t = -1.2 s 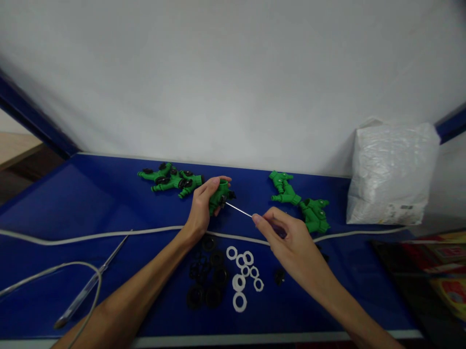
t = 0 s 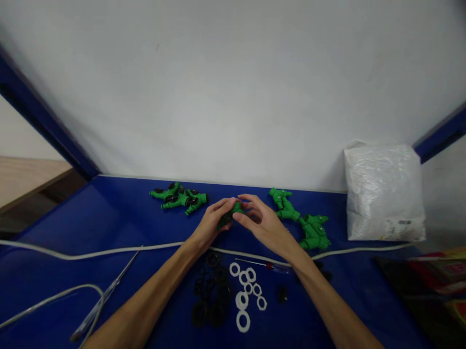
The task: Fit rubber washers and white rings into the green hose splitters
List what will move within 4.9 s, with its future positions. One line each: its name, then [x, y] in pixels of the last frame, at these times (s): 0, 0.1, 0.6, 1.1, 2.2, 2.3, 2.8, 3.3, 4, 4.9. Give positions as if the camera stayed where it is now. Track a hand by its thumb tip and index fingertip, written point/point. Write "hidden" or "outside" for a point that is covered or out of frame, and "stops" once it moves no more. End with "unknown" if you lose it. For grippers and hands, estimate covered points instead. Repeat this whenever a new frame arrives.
green Y hose splitter: [231, 213] [235, 213] [244, 218] [247, 218] [245, 228] [245, 230] [247, 229] [247, 228] [253, 229] [254, 233]
small black rubber O-ring: hidden hidden hidden [204, 270] [243, 204] [244, 205] [244, 204] [247, 206] [250, 208] [252, 212]
left hand: [237, 198]/[243, 203] [240, 201]/[243, 204] [232, 193]/[232, 200] [203, 269]/[202, 265] [245, 202]/[240, 206] [246, 204]/[240, 207] [245, 203]/[244, 207] [249, 205]/[249, 206] [252, 206]/[258, 209] [252, 208]/[257, 213]
right hand: [236, 216]/[238, 199] [233, 214]/[232, 201] [245, 215]/[246, 204] [249, 214]/[247, 207] [247, 205]/[238, 212] [246, 205]/[237, 215] [247, 206]/[242, 219] [248, 207]/[238, 213] [253, 207]/[238, 207] [255, 210]/[240, 210]

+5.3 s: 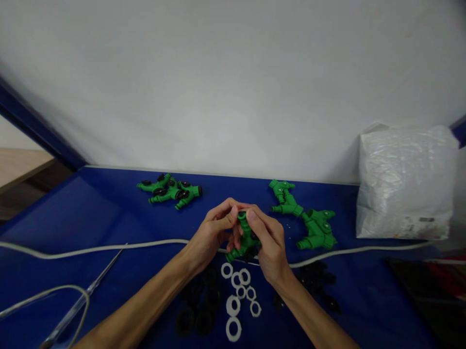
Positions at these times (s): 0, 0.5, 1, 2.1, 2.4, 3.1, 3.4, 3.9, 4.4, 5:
green Y hose splitter: [245, 238] [243, 241] [262, 208] [241, 231] [240, 233] [241, 225] [238, 228] [240, 229] [242, 226] [244, 224]
small black rubber O-ring: hidden hidden hidden [192, 297] [190, 279] [234, 201] [237, 206] [235, 207] [239, 206] [240, 206]
left hand: [244, 207]/[250, 213] [246, 212]/[243, 220] [241, 206]/[242, 202] [192, 298]/[191, 294] [193, 276]/[185, 274] [234, 204]/[230, 201] [237, 206]/[234, 204] [236, 206]/[236, 209] [242, 203]/[246, 203] [241, 202]/[248, 209]
right hand: [247, 213]/[230, 210] [246, 214]/[228, 216] [276, 188]/[263, 196] [241, 208]/[234, 217] [238, 212]/[231, 215] [237, 210]/[230, 219] [235, 212]/[226, 219] [237, 209]/[226, 219] [241, 208]/[231, 219] [245, 208]/[232, 219]

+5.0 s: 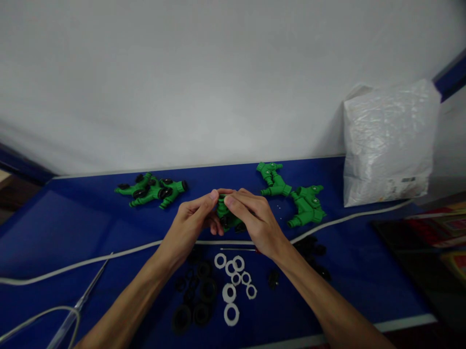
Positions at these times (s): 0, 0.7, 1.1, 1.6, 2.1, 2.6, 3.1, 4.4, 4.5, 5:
left hand: [221, 193]/[233, 199] [222, 194]/[234, 198] [222, 194]/[234, 196] [222, 194]/[232, 195] [220, 194]/[230, 196] [218, 192]/[228, 195] [216, 189]/[228, 196] [215, 190]/[222, 209] [213, 189]/[222, 202] [217, 193]/[227, 198]
right hand: [226, 199]/[214, 212] [228, 199]/[216, 217] [228, 199]/[226, 224] [225, 200]/[226, 224] [222, 201]/[222, 223] [219, 204]/[206, 210] [220, 201]/[205, 195] [215, 208]/[217, 196] [214, 205]/[217, 195] [217, 199]/[214, 203]

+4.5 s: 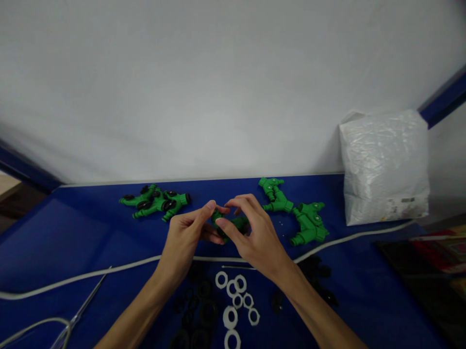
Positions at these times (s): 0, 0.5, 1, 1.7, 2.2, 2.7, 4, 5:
green Y hose splitter: [230, 225] [230, 223] [229, 220] [228, 220] [216, 214] [210, 210] [221, 210] [224, 207]
white ring: [221, 280] [221, 280] [221, 280] [221, 280] [221, 280] [221, 280] [226, 217] [224, 215]
left hand: [219, 204]/[226, 217] [222, 208]/[231, 213] [219, 206]/[233, 213] [222, 206]/[235, 216] [214, 200]/[217, 196] [208, 201]/[209, 205] [218, 209]/[216, 214] [223, 216]/[224, 210]
right hand: [219, 220]/[222, 210] [223, 214]/[218, 218] [223, 214]/[220, 218] [225, 210]/[224, 218] [224, 211]/[221, 211] [227, 216]/[230, 208] [222, 216]/[234, 215] [223, 219]/[221, 201]

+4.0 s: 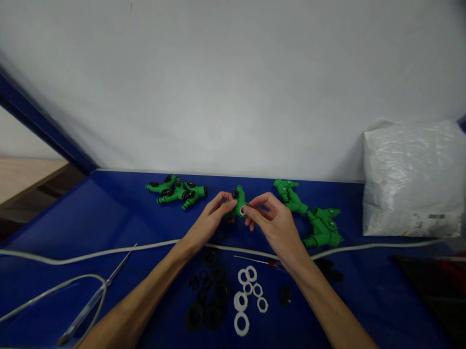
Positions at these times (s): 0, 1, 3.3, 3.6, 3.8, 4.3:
right hand: [242, 207]/[251, 208] [242, 210]/[240, 194] [238, 210]/[233, 199] [235, 214]/[232, 199] [234, 214]/[232, 200] [233, 217]/[233, 201]

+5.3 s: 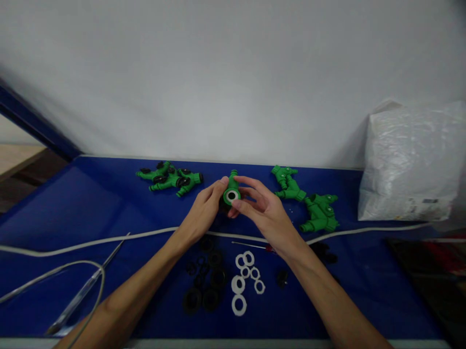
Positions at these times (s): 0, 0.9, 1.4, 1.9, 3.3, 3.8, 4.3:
green Y hose splitter: [232, 191] [237, 186] [238, 186] [238, 183] [238, 193] [223, 177] [231, 181]
left hand: [230, 179]/[236, 195] [236, 193]/[244, 192] [244, 197]/[247, 191] [240, 192]/[244, 185] [236, 195]/[242, 188] [227, 172]/[225, 181] [229, 179]/[236, 189]
right hand: [233, 202]/[234, 179] [233, 203]/[235, 181] [237, 206]/[237, 181] [235, 202]/[237, 180] [249, 200]/[241, 183] [240, 176]/[235, 179] [238, 186]/[243, 196]

